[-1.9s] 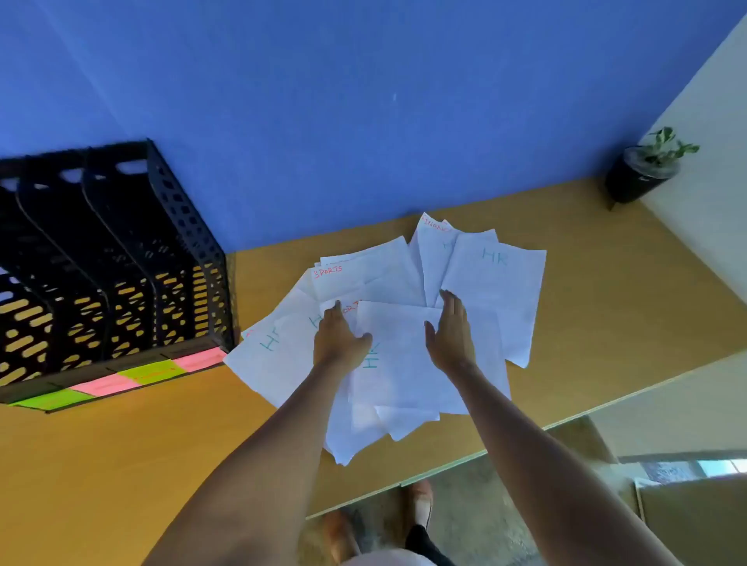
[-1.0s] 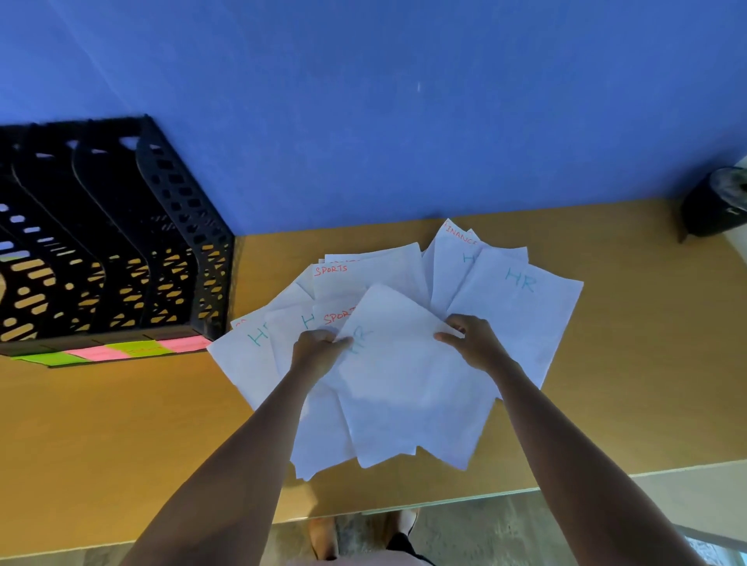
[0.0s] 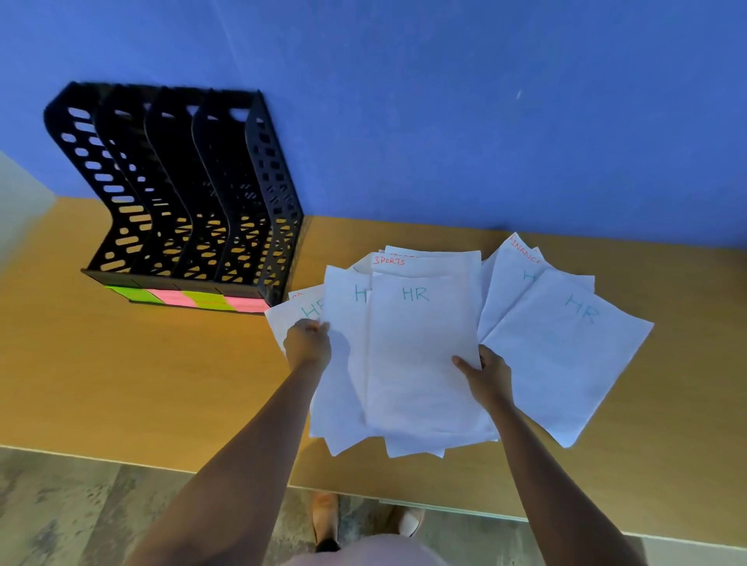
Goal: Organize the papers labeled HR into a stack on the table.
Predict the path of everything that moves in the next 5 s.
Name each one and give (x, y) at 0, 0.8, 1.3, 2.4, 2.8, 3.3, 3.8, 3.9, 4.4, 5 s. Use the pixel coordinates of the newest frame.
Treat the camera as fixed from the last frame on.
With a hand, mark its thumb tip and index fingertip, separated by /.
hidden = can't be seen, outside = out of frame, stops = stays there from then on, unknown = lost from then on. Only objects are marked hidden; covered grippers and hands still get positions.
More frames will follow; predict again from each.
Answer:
stack of white papers labeled HR: (423, 354) (427, 402) (425, 362) (425, 358) (431, 400) (426, 366) (426, 355) (427, 350) (423, 355) (418, 355)
white sheet labeled HR: (348, 350) (373, 299) hidden hidden hidden hidden hidden hidden hidden hidden
white sheet labeled HR: (289, 317) (289, 317) (289, 317) (343, 264) (381, 275) hidden hidden hidden hidden hidden
left hand: (321, 319)/(319, 324) (311, 277)/(317, 284) (367, 323)/(361, 326) (294, 243)/(300, 250) (311, 247)/(319, 263) (376, 332)/(376, 333) (401, 342)/(391, 335) (404, 348)/(397, 340) (390, 354)/(387, 349) (383, 353)/(383, 349)
right hand: (456, 357)/(462, 358) (469, 341)/(467, 356) (450, 356)/(455, 357) (462, 353)/(462, 353) (465, 353)/(462, 356) (449, 356)/(458, 352) (468, 343)/(465, 345) (471, 338)/(462, 342) (527, 371)/(581, 382) (587, 392)/(599, 398)

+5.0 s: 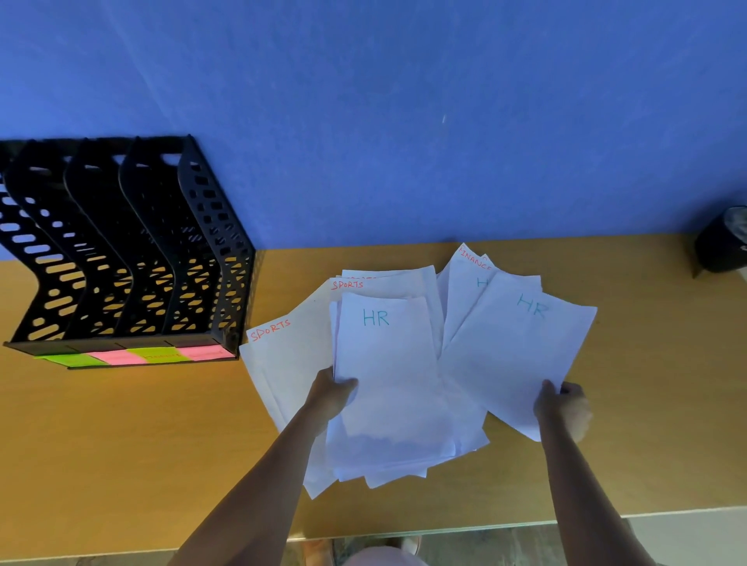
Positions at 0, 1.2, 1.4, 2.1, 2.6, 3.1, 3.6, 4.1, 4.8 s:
stack of white papers labeled HR: (389, 377) (386, 384) (385, 384) (385, 383) (384, 383) (388, 390) (377, 385) (384, 371) (390, 306)
white sheet labeled HR: (517, 350) (381, 382) hidden hidden hidden hidden hidden hidden hidden
white sheet labeled HR: (469, 292) (469, 292) (469, 292) (498, 335) (527, 306) (400, 354) hidden hidden hidden
left hand: (353, 381)/(352, 376) (338, 391)/(337, 384) (335, 391)/(336, 383) (332, 393)/(334, 385) (328, 393)/(336, 384) (323, 353)/(327, 371) (339, 384)/(337, 372) (359, 364)/(357, 355) (356, 297)/(341, 281)
right hand: (550, 387)/(562, 390) (444, 377)/(454, 370) (479, 374)/(519, 368) (494, 383)/(542, 383) (551, 366)/(549, 366) (453, 375)/(451, 378) (422, 399)/(429, 397) (408, 352)/(418, 344) (403, 318)/(419, 301)

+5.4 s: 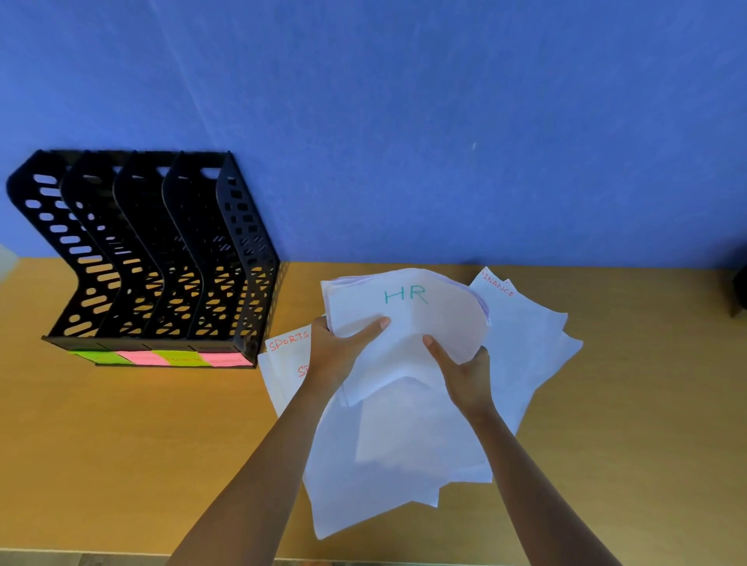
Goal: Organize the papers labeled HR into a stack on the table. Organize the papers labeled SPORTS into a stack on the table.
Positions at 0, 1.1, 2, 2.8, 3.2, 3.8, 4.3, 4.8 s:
stack of white papers labeled HR: (405, 333) (418, 334) (400, 331) (219, 418) (132, 457) (84, 457) (80, 447) (80, 447)
stack of white papers labeled SPORTS: (362, 449) (362, 449) (362, 449) (362, 449) (362, 449) (362, 449) (350, 435) (350, 434)
left hand: (384, 319)/(361, 303) (398, 338)/(380, 330) (387, 344)/(369, 326) (192, 411)/(192, 401) (109, 447)/(105, 446) (62, 444)/(47, 445) (67, 433)/(11, 412) (258, 396)/(250, 377)
right hand: (425, 340)/(438, 323) (429, 351)/(432, 343) (425, 344)/(426, 338) (252, 412)/(259, 400) (281, 416)/(287, 400) (343, 425)/(367, 396) (341, 418)/(397, 385) (365, 419)/(408, 396)

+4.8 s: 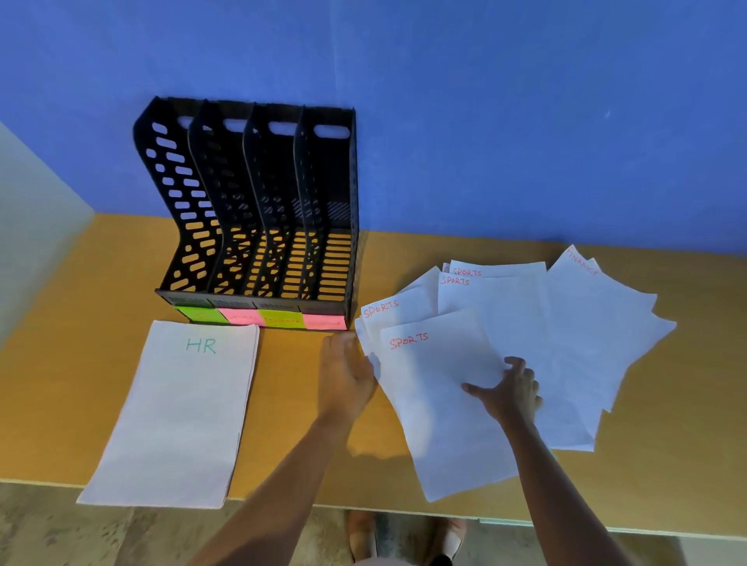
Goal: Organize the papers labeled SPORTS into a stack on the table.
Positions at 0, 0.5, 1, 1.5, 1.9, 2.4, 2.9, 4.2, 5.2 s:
stack of white papers labeled SPORTS: (453, 399) (479, 396) (543, 388) (540, 386) (539, 384) (567, 395) (536, 391) (539, 413) (537, 386)
white sheet labeled SPORTS: (511, 333) (511, 333) (464, 340) (478, 315) (471, 250) (517, 361) hidden hidden hidden
white sheet labeled SPORTS: hidden hidden hidden hidden hidden (469, 299) (465, 335) (503, 269) hidden
white sheet labeled SPORTS: (500, 270) (500, 270) (500, 270) (500, 270) (500, 270) (500, 270) (500, 270) hidden (478, 309)
left hand: (375, 357)/(364, 339) (399, 343)/(397, 338) (449, 332)/(444, 333) (455, 294)/(451, 298) (435, 210)/(432, 217) (484, 311)/(483, 317) (466, 338)/(444, 330) (450, 252)/(447, 258) (476, 321)/(452, 321)
right hand: (465, 386)/(505, 367) (519, 371)/(523, 373) (590, 384)/(588, 387) (587, 384)/(583, 386) (586, 380)/(582, 381) (599, 365)/(606, 397) (571, 394)/(575, 397) (574, 394)/(575, 402) (575, 392)/(570, 393)

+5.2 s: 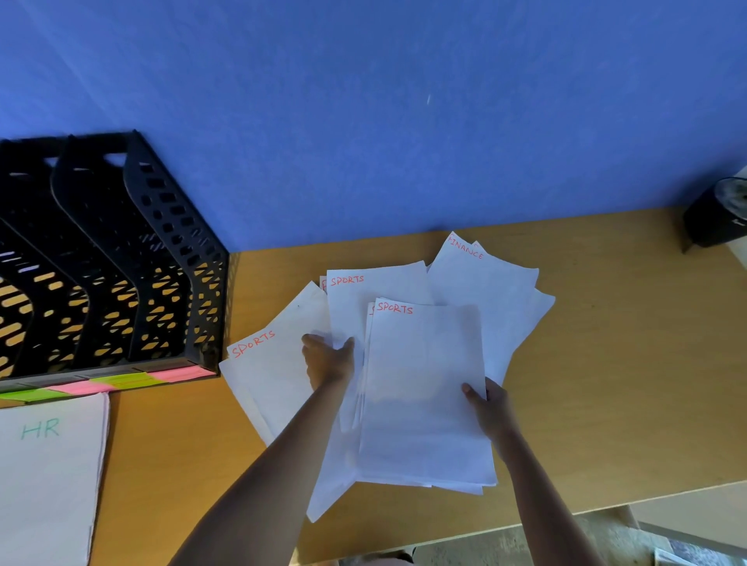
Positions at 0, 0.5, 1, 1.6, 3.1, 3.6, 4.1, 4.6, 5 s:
stack of white papers labeled SPORTS: (425, 391) (428, 390) (425, 433) (424, 389) (437, 441) (415, 397) (425, 382) (411, 333) (401, 341)
white sheet labeled SPORTS: (356, 321) (335, 267) (386, 295) hidden hidden hidden hidden hidden hidden
white sheet labeled SPORTS: (280, 373) (280, 373) (280, 373) (280, 373) (364, 341) (405, 399) hidden hidden hidden
left hand: (352, 336)/(330, 340) (300, 266)/(300, 269) (327, 287)/(330, 292) (357, 367)/(351, 375) (282, 306)/(296, 317) (339, 363)/(330, 353) (386, 366)/(359, 349) (367, 317)/(364, 314) (361, 322)/(339, 297)
right hand: (464, 388)/(461, 389) (466, 385)/(462, 387) (473, 381)/(464, 388) (453, 394)/(459, 387) (457, 390)/(460, 386) (477, 371)/(478, 397) (448, 372)/(453, 362) (428, 341)/(433, 334) (418, 344)/(425, 329)

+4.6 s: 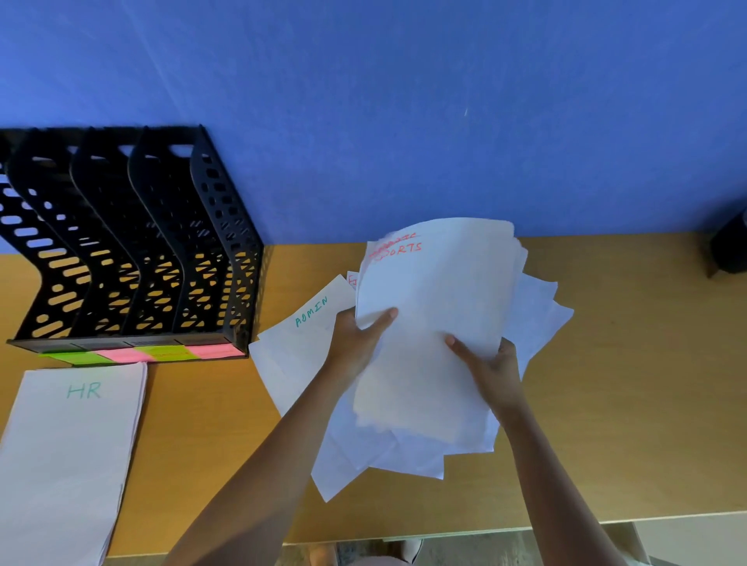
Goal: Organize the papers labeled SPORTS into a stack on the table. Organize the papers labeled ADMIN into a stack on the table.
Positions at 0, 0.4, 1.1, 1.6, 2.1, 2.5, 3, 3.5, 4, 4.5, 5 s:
stack of white papers labeled SPORTS: (434, 327) (425, 331) (418, 337) (347, 372) (230, 438) (209, 470) (212, 454) (206, 455) (185, 464) stops
white sheet labeled ADMIN: (306, 356) (306, 356) (306, 356) (306, 356) (306, 356) (316, 381) (345, 377) (346, 366) stops
left hand: (393, 309)/(391, 306) (390, 310)/(372, 285) (394, 335)/(377, 315) (312, 354)/(303, 341) (200, 421)/(186, 414) (178, 448)/(163, 446) (174, 434)/(156, 438) (177, 434)/(143, 403) (268, 394)/(241, 369) (271, 407)/(222, 381) (271, 410)/(240, 388)
right hand: (451, 335)/(455, 330) (442, 335)/(449, 323) (430, 351)/(448, 330) (372, 354)/(375, 361) (304, 393)/(302, 379) (271, 439)/(272, 399) (312, 419)/(304, 389) (313, 416)/(302, 388) (356, 386)/(359, 365) (395, 400)/(407, 372) (396, 393)/(408, 368)

